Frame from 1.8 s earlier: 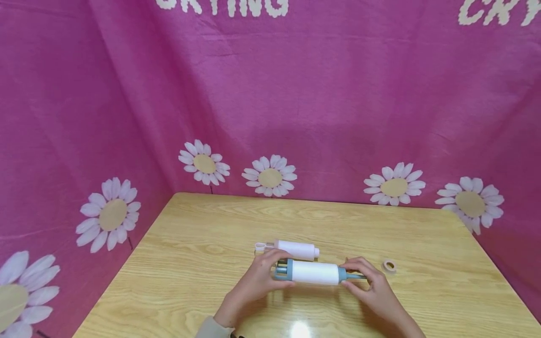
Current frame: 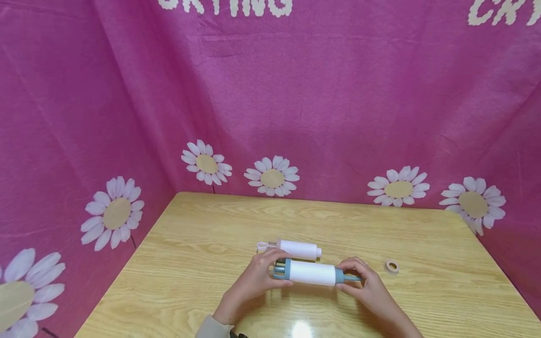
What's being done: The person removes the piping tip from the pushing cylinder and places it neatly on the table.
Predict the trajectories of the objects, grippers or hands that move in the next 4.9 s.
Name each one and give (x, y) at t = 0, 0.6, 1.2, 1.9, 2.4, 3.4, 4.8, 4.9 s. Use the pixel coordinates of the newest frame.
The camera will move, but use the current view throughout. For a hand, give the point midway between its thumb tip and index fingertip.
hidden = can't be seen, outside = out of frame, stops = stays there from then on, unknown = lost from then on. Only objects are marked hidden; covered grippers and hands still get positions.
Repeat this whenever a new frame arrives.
white piping cylinder with teal plunger: (309, 272) (307, 274) (303, 272) (304, 273) (302, 271) (302, 272) (297, 274) (296, 275)

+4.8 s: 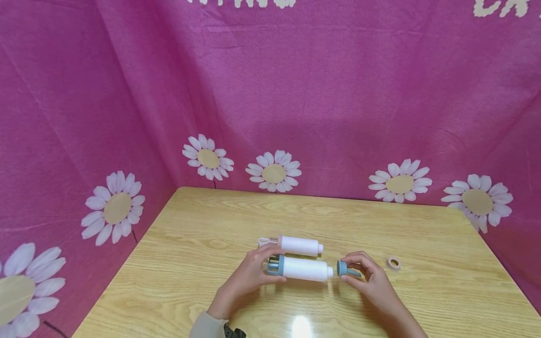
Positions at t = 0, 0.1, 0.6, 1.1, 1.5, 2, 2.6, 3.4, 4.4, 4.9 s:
teal coupler ring: (341, 269) (341, 268) (341, 269) (341, 269) (341, 268) (332, 267) (320, 269) (317, 267) (318, 270) (320, 274)
teal piping tip: (353, 272) (353, 272) (353, 273) (353, 273) (353, 273) (343, 271) (331, 273) (327, 270) (327, 271) (322, 274)
left hand: (289, 262) (288, 264) (285, 266) (284, 267) (285, 264) (301, 260) (316, 264) (316, 262) (317, 267) (317, 270)
right hand: (341, 264) (341, 264) (341, 264) (342, 264) (341, 264) (333, 262) (321, 264) (331, 260) (331, 268) (329, 270)

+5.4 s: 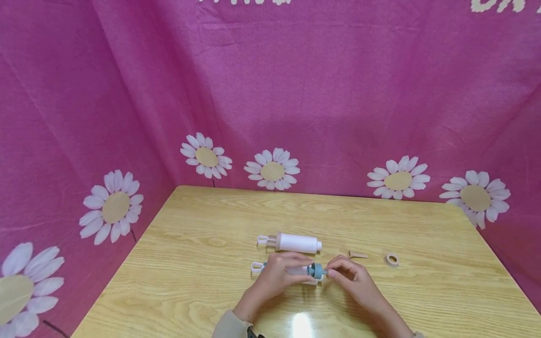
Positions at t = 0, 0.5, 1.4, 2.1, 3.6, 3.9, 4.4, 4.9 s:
teal coupler ring: (318, 271) (316, 268) (324, 266) (342, 266) (392, 275) (399, 278) (406, 280) (405, 279)
teal piping tip: (317, 271) (314, 268) (309, 265) (317, 266) (358, 275) (364, 277) (370, 280) (369, 280)
left hand: (315, 266) (315, 265) (308, 262) (316, 262) (357, 272) (362, 273) (368, 276) (368, 276)
right hand: (328, 266) (317, 264) (323, 261) (341, 261) (388, 268) (396, 270) (403, 273) (402, 273)

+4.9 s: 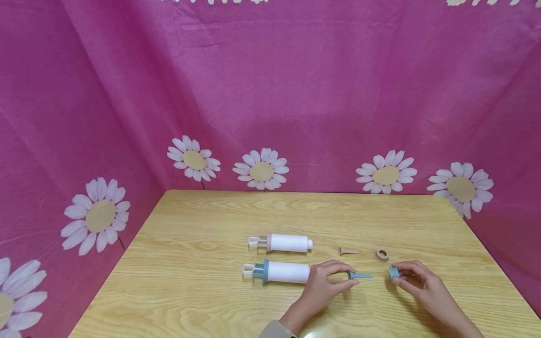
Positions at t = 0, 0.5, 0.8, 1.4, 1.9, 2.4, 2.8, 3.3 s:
left hand: (357, 272) (357, 274) (358, 275) (360, 276) (356, 274) (350, 277) stops

